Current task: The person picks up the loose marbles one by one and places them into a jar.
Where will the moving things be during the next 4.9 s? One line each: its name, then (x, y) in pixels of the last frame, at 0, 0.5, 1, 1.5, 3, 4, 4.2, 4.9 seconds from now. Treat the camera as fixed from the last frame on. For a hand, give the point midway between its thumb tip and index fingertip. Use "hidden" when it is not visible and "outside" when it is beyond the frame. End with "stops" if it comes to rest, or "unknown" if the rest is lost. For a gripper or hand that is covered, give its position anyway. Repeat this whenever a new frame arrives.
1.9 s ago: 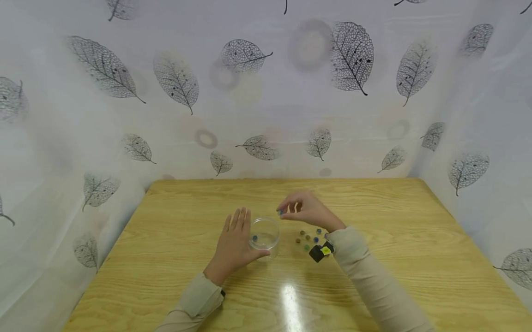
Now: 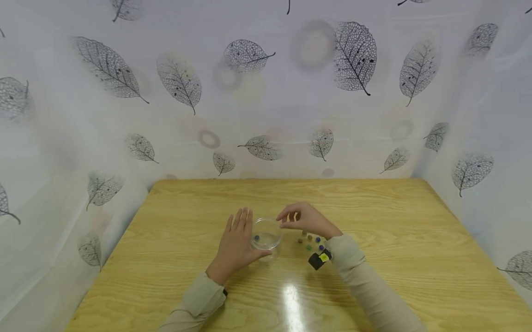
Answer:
right hand: (279, 224) (295, 221) (312, 219) (324, 221) (328, 233) (327, 238) stops

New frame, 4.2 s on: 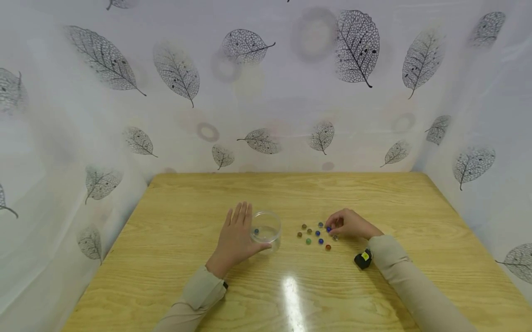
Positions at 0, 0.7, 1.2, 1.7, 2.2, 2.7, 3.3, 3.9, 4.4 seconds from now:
dark blue glass marble: (328, 229) (329, 229) (328, 229) (330, 225) (335, 213) (331, 199) (318, 199) (305, 199) (293, 203)
right hand: (327, 232) (327, 232) (327, 232) (329, 229) (334, 215) (330, 202) (316, 200) (303, 201) (290, 204)

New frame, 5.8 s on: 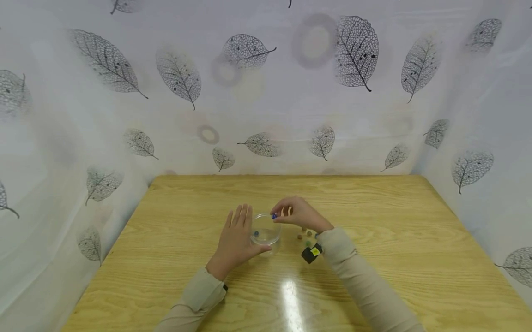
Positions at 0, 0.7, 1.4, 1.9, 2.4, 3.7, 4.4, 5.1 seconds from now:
dark blue glass marble: (274, 216) (272, 217) (258, 232) stops
right hand: (272, 218) (269, 220) (269, 220) (272, 218) (289, 213) (324, 214) (322, 221) (321, 228)

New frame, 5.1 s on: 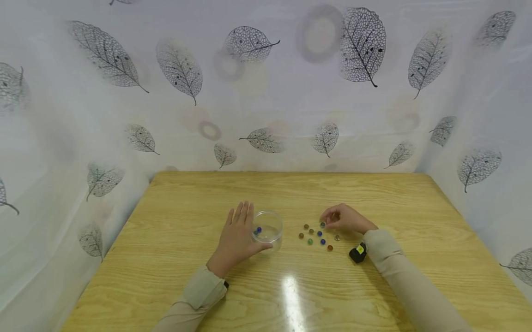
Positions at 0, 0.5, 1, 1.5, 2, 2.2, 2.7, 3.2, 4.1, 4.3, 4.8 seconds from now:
pale blue glass marble: (322, 224) (322, 224) (322, 225) (323, 224) (324, 225) (326, 223) (335, 212) (335, 202) (309, 200) (302, 202) (288, 207)
right hand: (323, 226) (321, 227) (321, 227) (322, 228) (323, 227) (325, 226) (333, 214) (332, 204) (306, 204) (299, 205) (286, 209)

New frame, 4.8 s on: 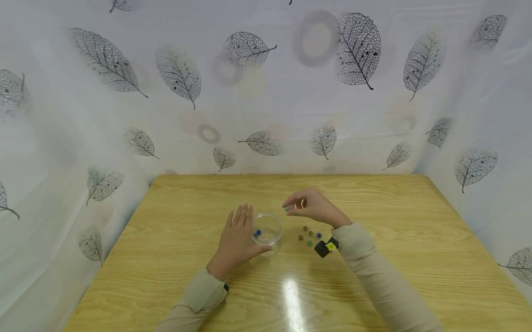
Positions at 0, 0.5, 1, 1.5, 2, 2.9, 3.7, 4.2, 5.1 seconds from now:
pale blue glass marble: (287, 208) (279, 212) (275, 215) (273, 222) (271, 229) stops
right hand: (284, 211) (276, 214) (273, 217) (272, 220) (273, 220) (301, 217) (325, 225) (333, 232) (335, 239)

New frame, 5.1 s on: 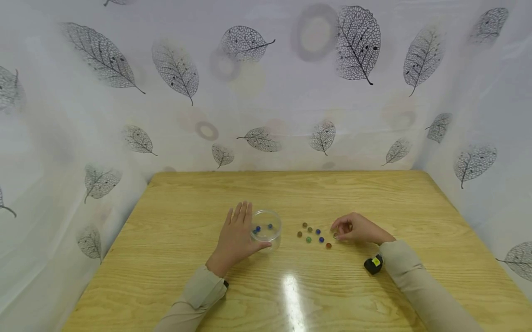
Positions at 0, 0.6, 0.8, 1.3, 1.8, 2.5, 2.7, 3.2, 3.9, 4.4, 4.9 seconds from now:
clear glass marble: (336, 234) (336, 234) (336, 234) (336, 234) (336, 234) (339, 226) (341, 221) (339, 213) (326, 205) (302, 207) (283, 215)
right hand: (334, 236) (334, 238) (334, 239) (334, 239) (334, 239) (338, 228) (339, 224) (337, 214) (324, 207) (299, 208) (281, 217)

